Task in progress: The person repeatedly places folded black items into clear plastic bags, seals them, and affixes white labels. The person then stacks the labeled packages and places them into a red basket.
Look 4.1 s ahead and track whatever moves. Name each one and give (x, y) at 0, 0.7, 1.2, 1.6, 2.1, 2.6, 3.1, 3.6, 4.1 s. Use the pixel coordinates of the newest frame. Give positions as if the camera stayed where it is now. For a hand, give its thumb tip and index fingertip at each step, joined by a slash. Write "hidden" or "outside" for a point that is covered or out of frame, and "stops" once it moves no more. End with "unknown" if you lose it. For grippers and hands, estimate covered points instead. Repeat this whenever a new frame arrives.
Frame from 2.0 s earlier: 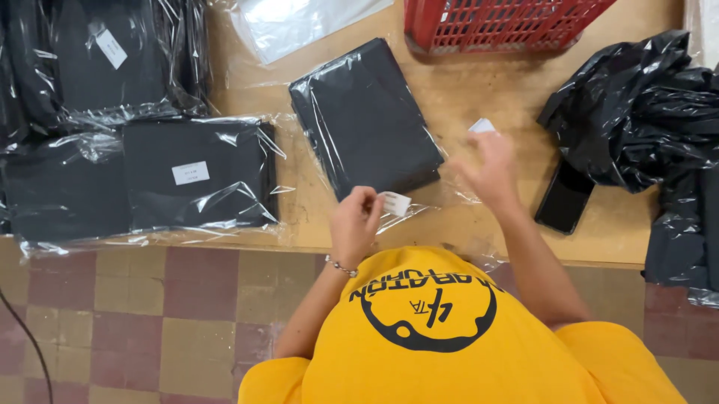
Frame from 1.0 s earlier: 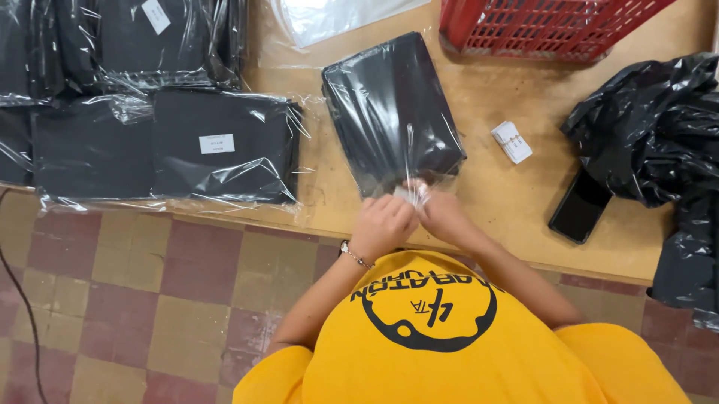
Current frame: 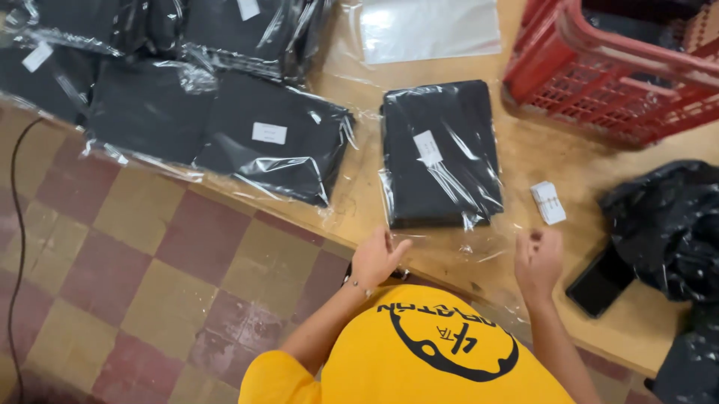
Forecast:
small white paper label: (428, 148) (426, 148) (429, 153) (428, 160) (367, 72) (286, 10) outside outside (268, 10)
clear package of folded black bags: (440, 155) (438, 153) (441, 170) (428, 178) (364, 86) (267, 26) outside outside (266, 4)
left hand: (413, 244)/(391, 246) (398, 202)/(378, 199) (425, 218)/(415, 231) (424, 241)/(408, 265) (253, 200)/(232, 225) (104, 49)/(171, 57) (178, 6)/outside (186, 13)/outside (180, 44)/(150, 17)
right hand: (515, 237)/(534, 230) (495, 180)/(496, 178) (486, 174)/(478, 183) (472, 213)/(449, 219) (419, 147)/(408, 142) (306, 64)/(313, 53) (238, 17)/(270, 5) (236, 11)/outside (333, 63)/(366, 54)

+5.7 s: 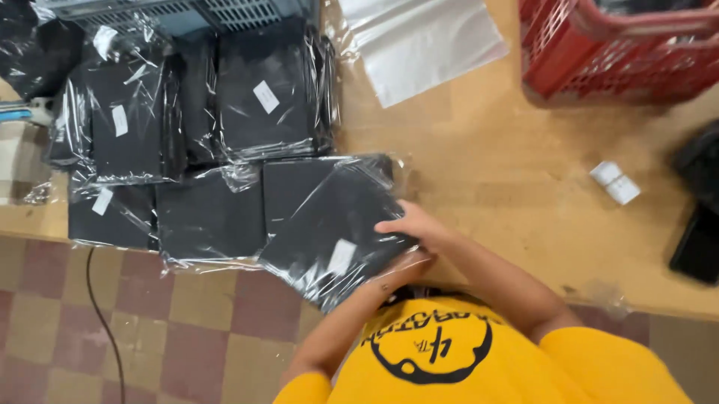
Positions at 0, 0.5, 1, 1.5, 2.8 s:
labeled clear package of folded black bags: (337, 236) (369, 246) (349, 236) (254, 95) (248, 94)
left hand: (416, 252)/(423, 242) (316, 259)/(292, 249) (305, 273)/(301, 252) (199, 123)/(163, 106) (293, 166)/(268, 156)
right hand: (373, 229)/(384, 208) (414, 250)/(422, 245) (399, 234)/(405, 223) (322, 103)/(331, 97) (501, 143)/(503, 127)

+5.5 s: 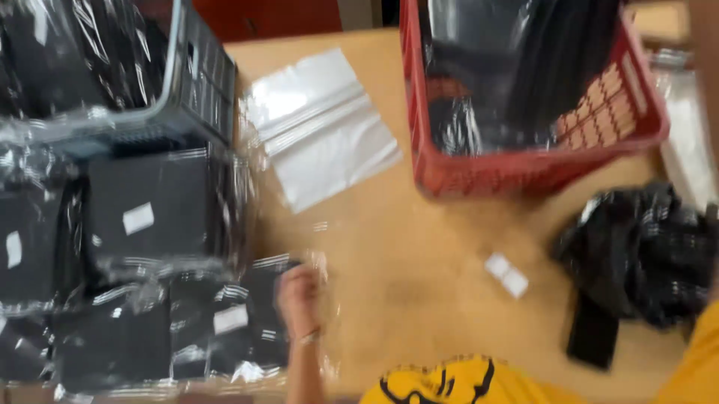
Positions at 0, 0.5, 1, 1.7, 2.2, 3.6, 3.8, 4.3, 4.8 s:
stack of folded black bags: hidden outside (416, 302) (408, 291) (413, 296) (406, 293) (409, 296) (408, 296) (405, 287)
left hand: (306, 279)/(309, 274) (313, 265)/(382, 240) (374, 246)/(358, 225) (375, 360)/(365, 346) (392, 378)/(392, 370) (371, 344)/(361, 343) (371, 342)/(373, 335) (366, 333)/(370, 340) (367, 318)/(353, 310)

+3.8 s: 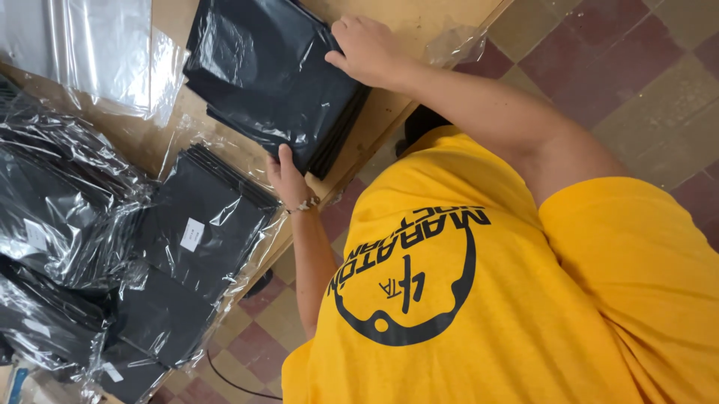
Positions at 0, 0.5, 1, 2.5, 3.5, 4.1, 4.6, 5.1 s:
stack of folded black bags: (277, 76) (279, 78) (285, 77) (313, 85) stops
clear plastic bag: (90, 47) (90, 47) (90, 47) (68, 0) outside outside outside outside
left hand: (281, 146)/(283, 141) (271, 145)/(289, 148) (286, 137)/(277, 143) (155, 48)/(155, 49) (74, 35)/(34, 54) (49, 47)/(52, 52) (48, 52)/(63, 56) (37, 39)/(38, 41)
right hand: (326, 53)/(340, 40) (309, 54)/(335, 22) (313, 55)/(327, 19) (183, 42)/(170, 30) (75, 32)/(95, 29) (108, 13)/(118, 24) (121, 18)/(130, 20) (169, 31)/(170, 33)

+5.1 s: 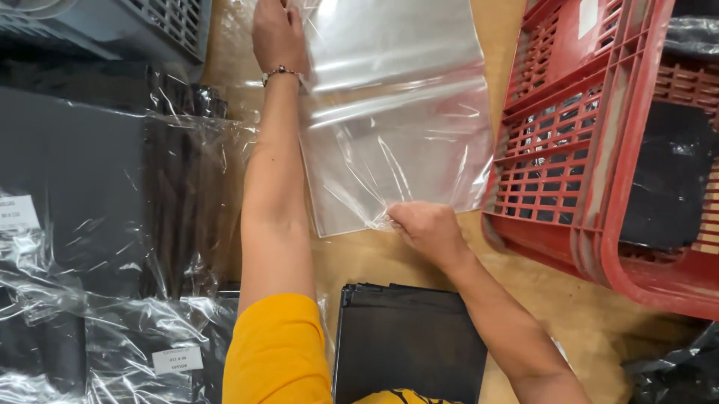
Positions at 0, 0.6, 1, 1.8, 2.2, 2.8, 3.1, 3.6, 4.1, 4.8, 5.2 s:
clear plastic bag: (395, 110) (399, 112) (399, 115) (395, 111) (393, 110) (402, 158) (404, 271) (410, 316) (394, 312) (395, 329) (428, 389)
left hand: (288, 7)/(287, 10) (284, 19)/(293, 8) (275, 12)/(286, 8) (274, 17)/(283, 16) (295, 17)/(285, 11) (386, 277)/(381, 274) (404, 317)/(401, 310) (375, 338)/(366, 342) (351, 326)/(347, 333) (310, 322)/(311, 328) (300, 380)/(293, 377)
right hand: (395, 217)/(394, 219) (403, 217)/(395, 218) (401, 219)/(394, 217) (398, 213)/(394, 211) (393, 214)/(395, 211) (407, 262)/(411, 259) (421, 312)/(429, 313) (414, 370)/(447, 373) (408, 361)/(432, 355) (469, 348)/(478, 347) (546, 375)/(576, 402)

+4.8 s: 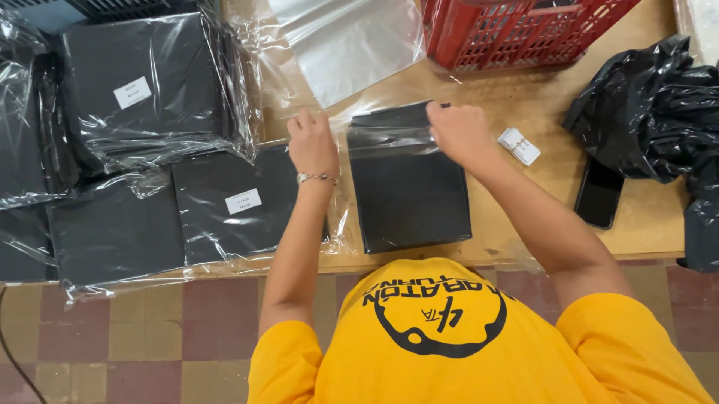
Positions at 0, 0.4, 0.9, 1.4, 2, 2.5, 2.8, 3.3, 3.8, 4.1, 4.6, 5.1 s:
clear plastic bag: (376, 118) (400, 122) (373, 36) (400, 64) (406, 69) (406, 79) (409, 85) (403, 85) (410, 98) (412, 102) (405, 105) (405, 112)
left hand: (319, 125)/(321, 127) (319, 146)/(315, 147) (321, 113)/(323, 108) (345, 148)/(349, 135) (351, 135)/(352, 143) (351, 148)/(347, 147) (356, 163)/(352, 159) (357, 137)/(354, 152) (371, 139)/(358, 150) (377, 153)/(364, 161) (417, 138)/(406, 145) (338, 164)/(337, 155)
right hand: (434, 128)/(438, 120) (470, 88)/(490, 92) (447, 96)/(452, 91) (452, 122)/(437, 110) (437, 130)/(427, 129) (433, 127)/(437, 128) (453, 147)/(449, 147) (470, 115)/(448, 132) (451, 129)/(464, 134) (451, 127)/(465, 142) (437, 144)/(466, 144) (462, 143)/(459, 129)

